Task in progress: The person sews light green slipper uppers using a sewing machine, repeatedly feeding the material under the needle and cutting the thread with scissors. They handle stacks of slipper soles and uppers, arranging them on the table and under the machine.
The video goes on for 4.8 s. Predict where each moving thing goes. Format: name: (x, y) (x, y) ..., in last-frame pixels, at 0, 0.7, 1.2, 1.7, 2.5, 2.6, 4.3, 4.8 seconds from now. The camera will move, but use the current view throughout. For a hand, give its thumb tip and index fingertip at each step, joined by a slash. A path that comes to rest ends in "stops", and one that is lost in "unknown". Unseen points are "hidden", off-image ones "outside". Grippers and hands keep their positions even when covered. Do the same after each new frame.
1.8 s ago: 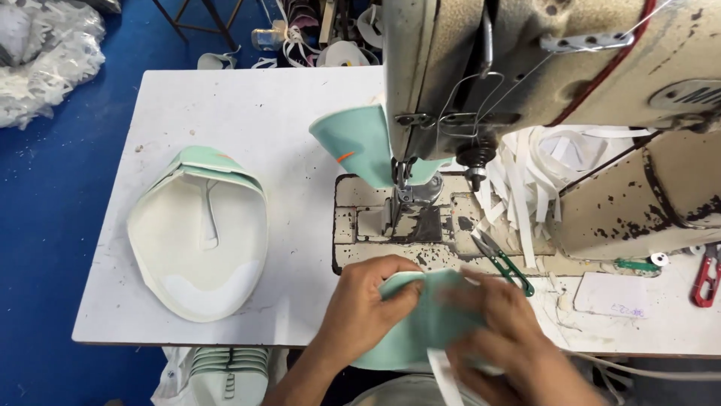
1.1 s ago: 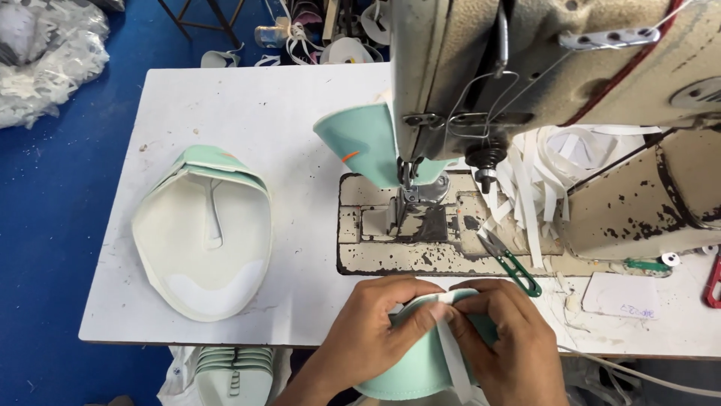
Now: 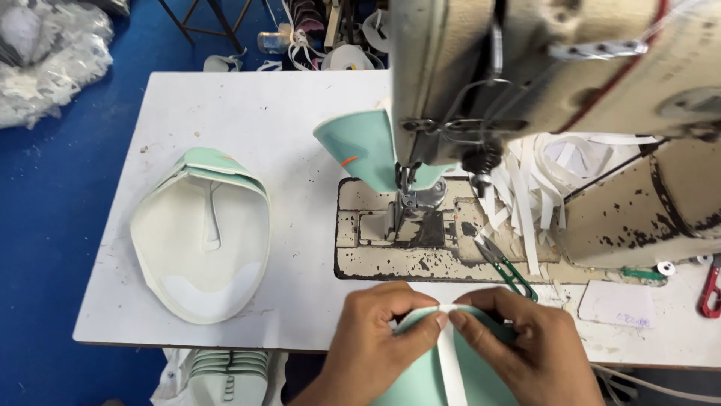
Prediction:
light green slipper upper: (442, 367) (400, 251) (418, 261) (421, 255) (427, 261) (428, 261) (443, 269) (447, 269)
white fabric strip: (449, 361) (413, 236) (409, 244) (409, 244) (386, 276) (383, 278) (397, 269) (397, 276)
left hand: (440, 320)/(438, 313) (399, 191)/(397, 193) (405, 202)/(401, 201) (403, 203)/(400, 193) (388, 246)/(393, 223) (388, 242)/(390, 218) (387, 247)/(395, 218) (386, 249)/(395, 222)
right hand: (459, 319)/(464, 308) (416, 202)/(432, 204) (457, 204)/(485, 191) unknown

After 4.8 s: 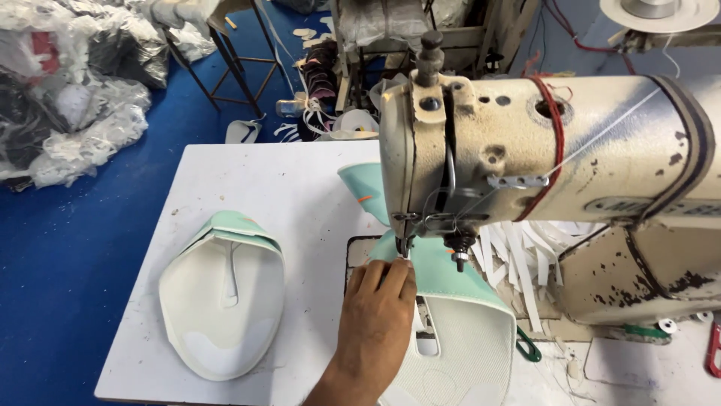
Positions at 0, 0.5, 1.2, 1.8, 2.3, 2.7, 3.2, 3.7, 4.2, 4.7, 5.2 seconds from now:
light green slipper upper: (365, 187) (365, 187) (294, 247) (291, 198) (293, 209) (276, 237) (281, 276) (275, 245) (309, 138) hidden hidden
light green slipper upper: (456, 316) (424, 313) (434, 272) (421, 266) (425, 262) (416, 251) (416, 251) (416, 251) (399, 249) (380, 229) (366, 223)
white fabric strip: (412, 321) (394, 291) (411, 243) (422, 239) (409, 242) (390, 263) (390, 263) (390, 263) (391, 267) (393, 234) (387, 227)
green thread snips: (526, 344) (526, 344) hidden hidden hidden (496, 308) (418, 308) (418, 328) (427, 322) (434, 318) (434, 318)
left hand: (402, 297)/(409, 273) (388, 220)/(392, 225) (388, 254)/(390, 251) (395, 243)/(400, 251) (398, 256)/(402, 264) (379, 277)/(375, 238) (374, 297)/(372, 289) (280, 259)/(279, 266) (393, 255)/(394, 267) (395, 262)/(396, 274) (385, 253)/(393, 266)

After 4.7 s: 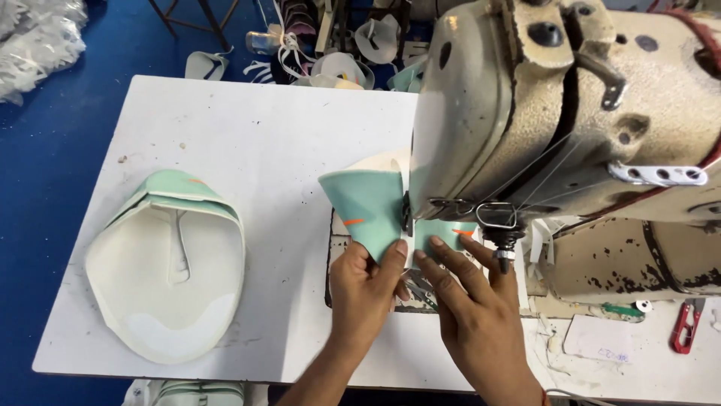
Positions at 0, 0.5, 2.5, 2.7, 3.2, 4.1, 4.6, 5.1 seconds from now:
light green slipper upper: (385, 205) (368, 196) (369, 184) stops
light green slipper upper: (168, 274) (168, 274) (146, 373) (341, 377) outside outside outside outside
white fabric strip: (407, 214) (397, 205) (398, 178) stops
white fabric strip: hidden hidden hidden hidden hidden (550, 400) outside outside
left hand: (402, 245)/(400, 259) (390, 234)/(398, 249) (278, 367)/(203, 339) outside/(359, 395) (392, 389)/(378, 358) (405, 343)/(402, 333) outside/(440, 403) (433, 401)/(435, 392)
right hand: (435, 287)/(420, 255) (465, 291)/(419, 238) outside/(404, 377) (415, 359)/(425, 312) outside/(465, 375) outside/(597, 404) outside (456, 397)/(471, 364)

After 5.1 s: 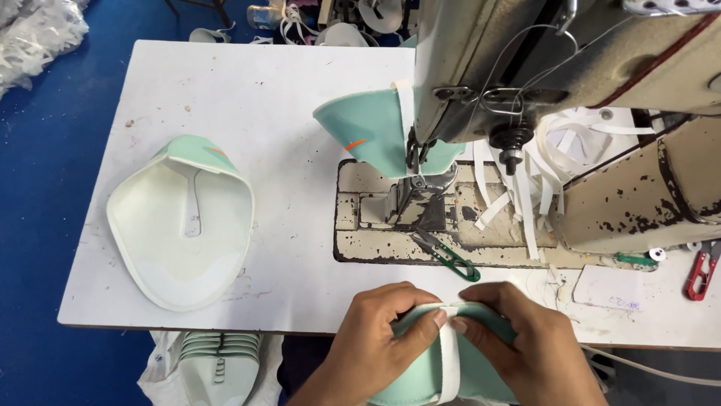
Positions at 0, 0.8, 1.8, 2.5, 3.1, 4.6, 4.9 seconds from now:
light green slipper upper: (434, 361) (436, 367) (421, 245) (431, 235) (466, 242) (460, 224) (457, 221)
white fabric strip: (449, 359) (447, 358) (411, 240) (410, 228) (411, 230) (416, 258) (410, 253)
left hand: (442, 318)/(444, 313) (444, 319)/(439, 309) (404, 172)/(401, 176) (413, 175)/(409, 166) (390, 235)/(416, 196) (408, 218)/(411, 200) (391, 229)/(413, 189)
right hand: (464, 327)/(480, 298) (466, 310)/(469, 299) (420, 170)/(443, 179) outside (447, 235)/(428, 208) (436, 187)/(401, 189) (450, 192)/(411, 190)

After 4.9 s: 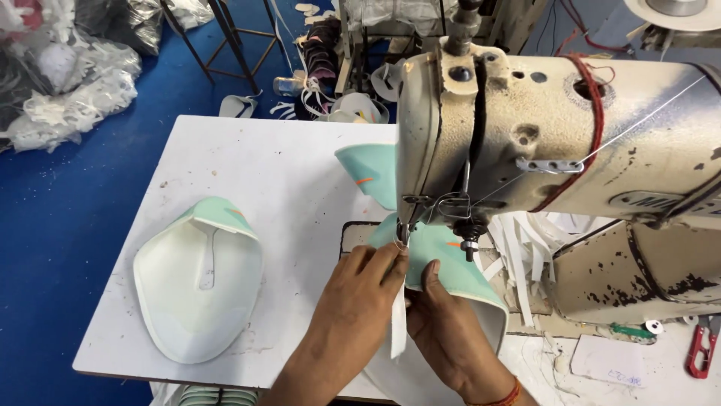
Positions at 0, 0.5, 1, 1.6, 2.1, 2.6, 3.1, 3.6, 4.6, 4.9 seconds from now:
light green slipper upper: (372, 171) (372, 171) (374, 172) (315, 196) (344, 182) (344, 182) (344, 182) (344, 182) (303, 298) (296, 302)
light green slipper upper: (442, 288) (440, 285) (436, 306) (439, 280) (427, 268) (428, 262) (430, 267) (433, 264) (430, 244) (430, 244)
white fabric strip: hidden hidden (401, 179) (366, 194) (366, 185) (366, 185) (366, 185) (366, 185) (382, 287) (368, 310)
white fabric strip: (399, 316) (414, 321) (428, 290) (446, 243) (442, 241) (443, 232) (447, 233) (451, 234) (401, 255) (401, 255)
green thread snips: hidden hidden (454, 318) (454, 318) (454, 318) (454, 318) hidden hidden (408, 290) (388, 303)
left hand: (382, 293)/(402, 257) (403, 293)/(405, 265) (386, 219)/(396, 233) (399, 239)/(407, 249) (405, 241)/(406, 256) (400, 229)/(405, 242) (404, 228)/(409, 241) (403, 229)/(408, 242) (388, 289)/(382, 286) (369, 312)/(365, 305)
right hand: (435, 260)/(403, 256) (438, 257)/(405, 257) (469, 251)/(443, 289) (426, 302)/(445, 234) (422, 303)/(432, 239) (419, 283)/(429, 228) (413, 288)/(430, 225) (415, 303)/(434, 226) (408, 304)/(412, 308) (395, 311)/(404, 325)

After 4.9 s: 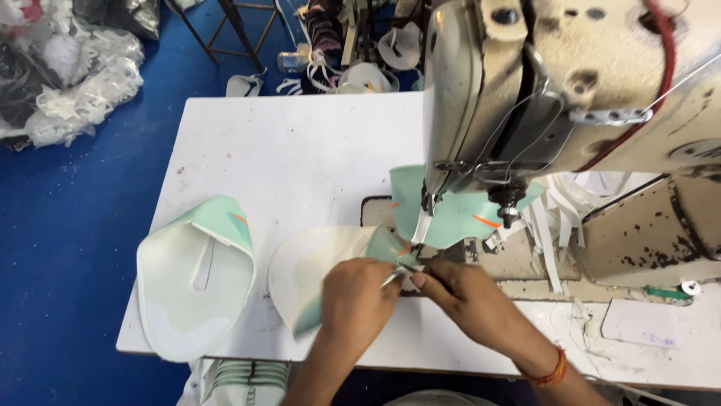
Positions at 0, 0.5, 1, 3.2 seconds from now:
light green slipper upper: (318, 271) (259, 46) hidden hidden
light green slipper upper: (453, 211) (453, 211) (414, 194) (399, 159)
white fabric strip: (422, 226) (422, 226) (431, 213) (427, 147)
green thread snips: (412, 268) (460, 288) stops
left hand: (393, 278)/(388, 271) (363, 194)/(377, 204) (427, 212)/(433, 227) (320, 235)/(304, 223)
right hand: (420, 276)/(429, 290) (460, 271)/(470, 244) (465, 255)/(444, 219) unknown

